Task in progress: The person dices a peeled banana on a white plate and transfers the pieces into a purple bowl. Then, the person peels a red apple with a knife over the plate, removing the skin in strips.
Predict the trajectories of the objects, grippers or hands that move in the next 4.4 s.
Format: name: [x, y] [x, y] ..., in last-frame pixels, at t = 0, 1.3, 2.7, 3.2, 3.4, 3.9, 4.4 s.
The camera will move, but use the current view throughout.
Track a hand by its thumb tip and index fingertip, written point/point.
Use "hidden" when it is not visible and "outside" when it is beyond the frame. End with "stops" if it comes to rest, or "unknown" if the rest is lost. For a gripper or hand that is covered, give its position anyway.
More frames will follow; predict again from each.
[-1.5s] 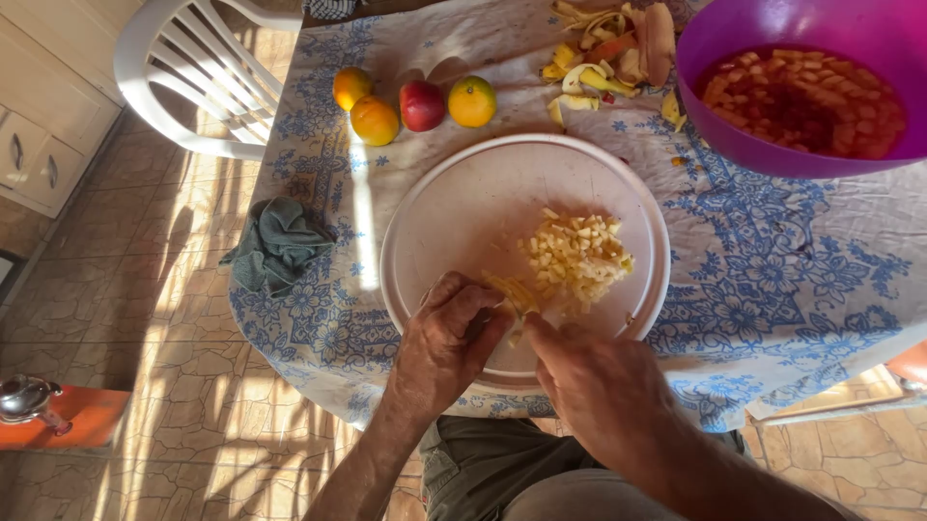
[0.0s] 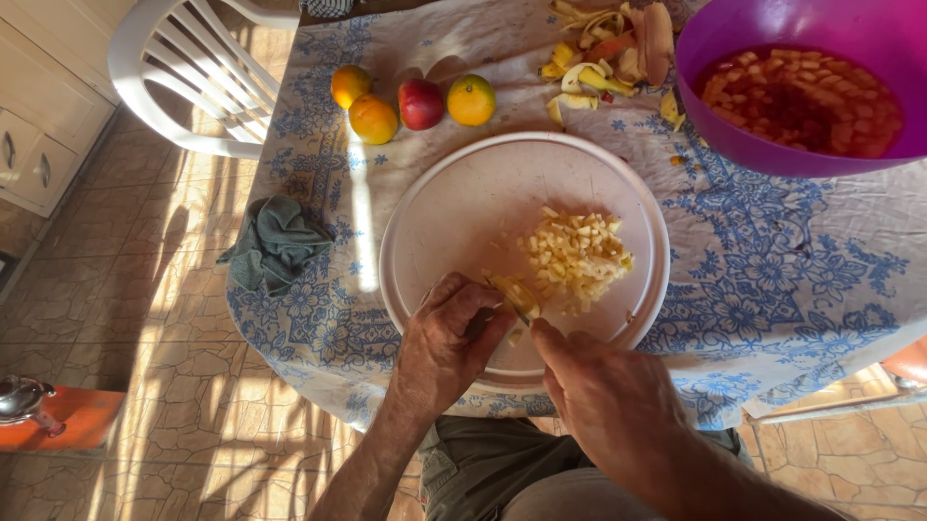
right hand: [554, 379]/[537, 326] [544, 371]/[535, 335] [566, 380]/[549, 334] [561, 392]/[543, 338] [565, 382]/[545, 329] [558, 390]/[543, 346] [556, 395]/[541, 337]

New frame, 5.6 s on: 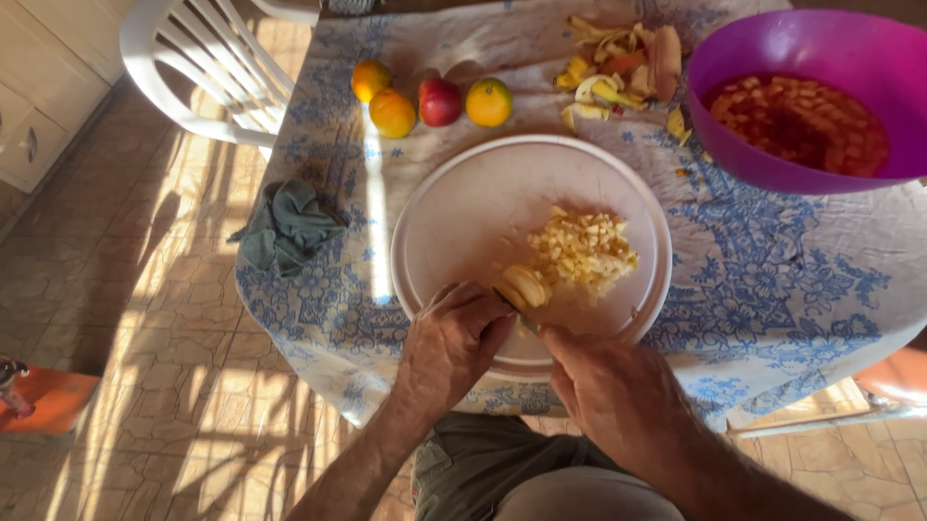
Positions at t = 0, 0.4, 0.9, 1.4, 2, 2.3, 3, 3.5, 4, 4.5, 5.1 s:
small kitchen knife: [527, 320] [531, 323] [557, 323] [624, 332] [568, 323] [564, 304] [553, 310] [573, 296] [569, 296] [564, 299] [557, 304]
peeled banana pieces: [521, 288] [521, 290] [524, 285] [533, 282] [524, 277] [521, 276] [512, 265] [522, 260] stops
left hand: [511, 317]/[509, 315] [510, 320]/[509, 316] [510, 315]/[514, 295] [510, 310]/[525, 292] [514, 300]/[512, 289] [513, 306]/[506, 301] [534, 316]/[518, 319] [531, 289]/[534, 280] [540, 293]/[541, 285] [540, 282]/[528, 288] [545, 285]/[525, 288]
right hand: [557, 373]/[547, 348] [556, 375]/[552, 351] [583, 364]/[567, 332] [647, 370]/[640, 340] [589, 364]/[581, 330] [590, 345]/[576, 312] [583, 348]/[576, 326] [612, 366]/[593, 303] [600, 364]/[585, 307] [598, 365]/[581, 307] [589, 366]/[573, 311]

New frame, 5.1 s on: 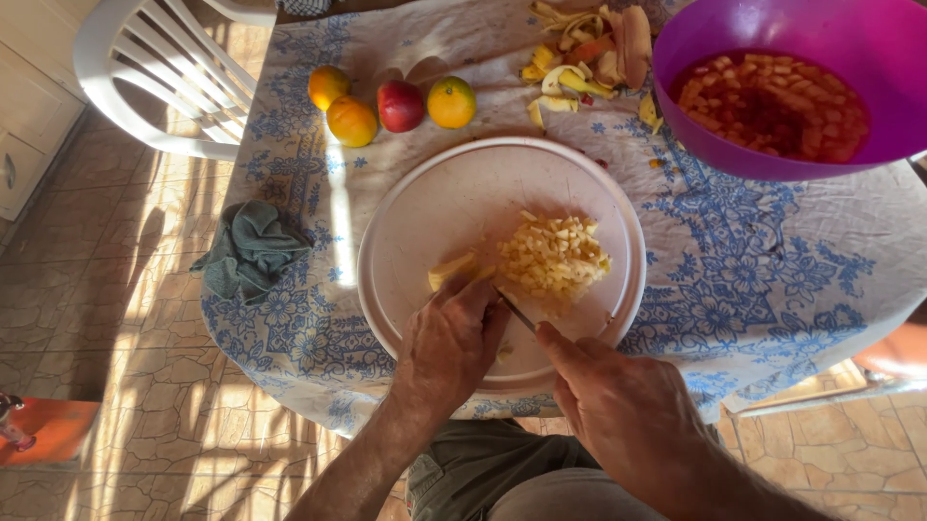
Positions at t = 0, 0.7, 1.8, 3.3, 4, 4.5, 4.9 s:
small kitchen knife: [524, 318] [520, 324] [522, 324] [517, 336] [531, 310] [531, 313] [520, 319]
peeled banana pieces: [484, 278] [477, 281] [470, 282] [468, 263] [503, 296] [504, 300] [499, 303]
left hand: [508, 302]/[489, 306] [498, 310]/[479, 321] [488, 317]/[474, 326] [467, 287]/[467, 286] [509, 309]/[502, 310] [509, 311]/[496, 313] [500, 312]/[508, 306]
right hand: [560, 381]/[541, 325] [557, 380]/[539, 329] [563, 383]/[541, 329] [547, 371]/[544, 355] [577, 381]/[549, 320] [570, 377]/[549, 322] [563, 379]/[539, 328]

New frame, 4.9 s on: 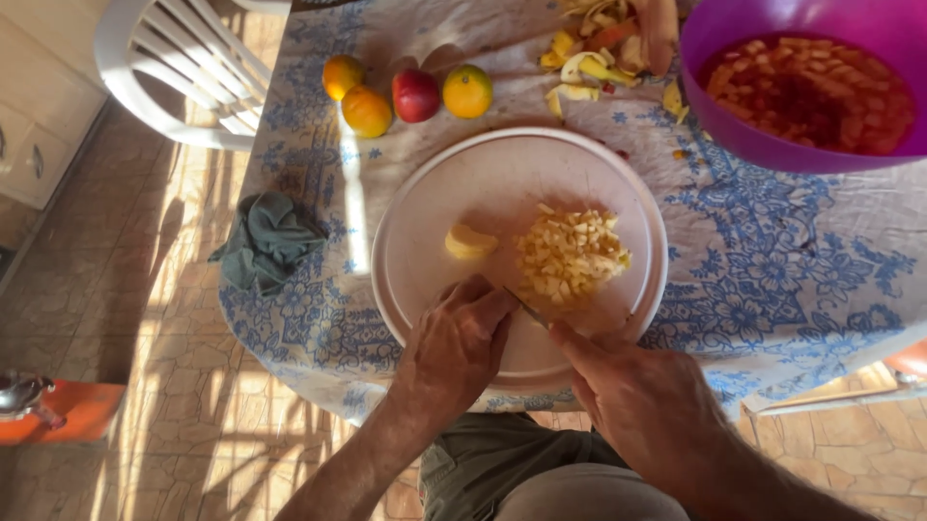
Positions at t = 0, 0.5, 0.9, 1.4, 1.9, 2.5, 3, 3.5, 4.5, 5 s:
small kitchen knife: [536, 317] [530, 324] [521, 329] [513, 341] [506, 352] [518, 340] [558, 317] [499, 290] [483, 286] [515, 300]
peeled banana pieces: [514, 301] [508, 304] [498, 306] [494, 313] [466, 246] [471, 245] [483, 265] [477, 280] stops
left hand: [515, 310]/[524, 304] [508, 317]/[500, 321] [503, 318]/[490, 324] [489, 323]/[475, 333] [464, 314]/[465, 328] [454, 261]/[478, 234] [474, 274]/[498, 253] [470, 289]/[485, 276] [470, 291]/[480, 281] [479, 291]/[494, 279]
right hand: [579, 378]/[555, 326] [572, 383]/[552, 333] [569, 392]/[544, 342] [559, 402]/[536, 352] [547, 400]/[530, 370] [557, 385]/[545, 373] [588, 355]/[590, 340] [554, 345]/[525, 299] [544, 334]/[496, 289] [582, 349]/[533, 316]

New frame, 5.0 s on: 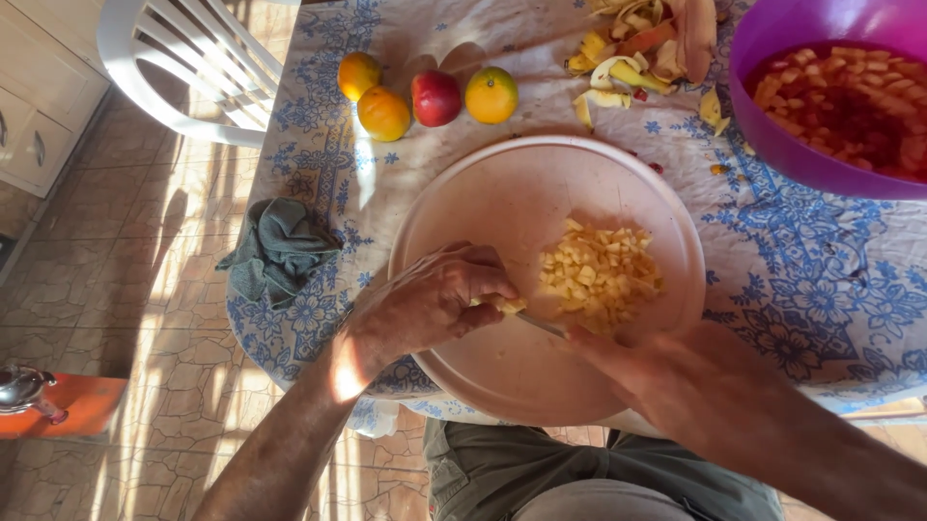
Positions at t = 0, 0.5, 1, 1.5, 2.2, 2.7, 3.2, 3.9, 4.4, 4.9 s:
small kitchen knife: [545, 326] [592, 339] [577, 325] [569, 327] [566, 334] [563, 339] [561, 336] [554, 349] [554, 342] [547, 357]
peeled banana pieces: [508, 304] [527, 317] [547, 324] [546, 326] [548, 327] [544, 330] [538, 330] [540, 332] [533, 329] [529, 331]
left hand: [509, 317]/[526, 305] [548, 351]/[522, 314] [543, 344]/[543, 330] [544, 342]/[540, 329] [542, 343]/[542, 332] [541, 345]/[537, 338] [540, 346]/[535, 343] [530, 352]/[536, 340] [531, 350]/[530, 347] [527, 351]/[527, 351]
right hand: [619, 382]/[564, 342] [644, 409]/[619, 351] [628, 406]/[597, 338] [615, 407]/[591, 341] [608, 413]/[588, 347] [605, 415]/[587, 352] [611, 418]/[583, 350] [597, 417]/[575, 357] [603, 418]/[581, 356] [579, 437]/[572, 370]

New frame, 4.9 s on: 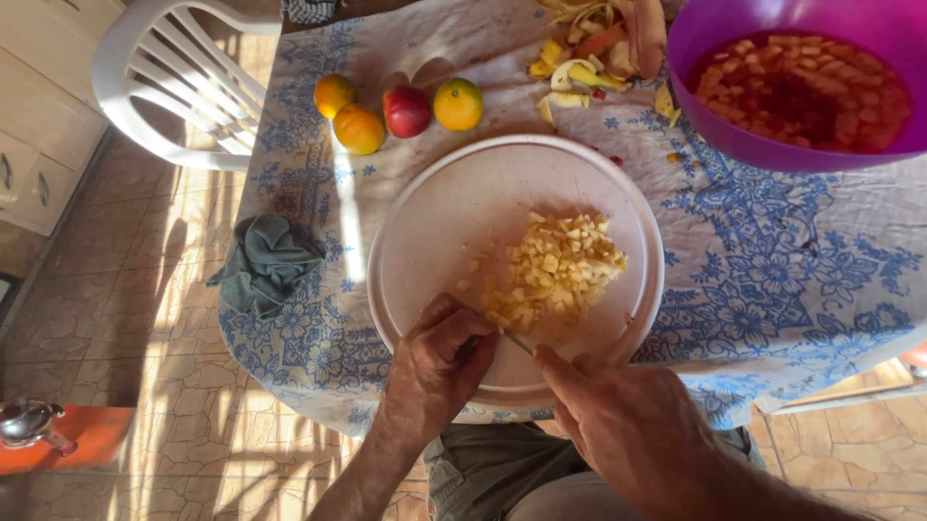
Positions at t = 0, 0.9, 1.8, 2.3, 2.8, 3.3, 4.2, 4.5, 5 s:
small kitchen knife: [519, 342] [510, 338] [510, 333] [513, 326] [516, 314] [530, 312] [574, 341] [618, 313] [890, 119]
round white plate: [516, 269] [516, 269] [516, 269] [516, 269] [516, 269] [516, 269] [506, 276] [498, 282] [528, 138]
peeled banana pieces: [492, 314] [493, 316] [483, 331] [487, 327] [537, 284] [543, 277] [543, 272] [547, 273] [636, 127]
left hand: [493, 334]/[492, 332] [490, 337]/[489, 342] [474, 356]/[473, 346] [474, 340]/[471, 332] [496, 335]/[463, 263] [483, 318]/[485, 267] [441, 363]/[500, 391] [474, 358]/[512, 378] [530, 267]/[560, 263]
right hand: [552, 415]/[542, 352] [550, 404]/[533, 350] [558, 395]/[535, 347] [558, 394]/[538, 337] [563, 377]/[542, 324] [569, 367]/[550, 315] [618, 380]/[591, 344] [656, 351]/[633, 310] [921, 187]/[919, 148]

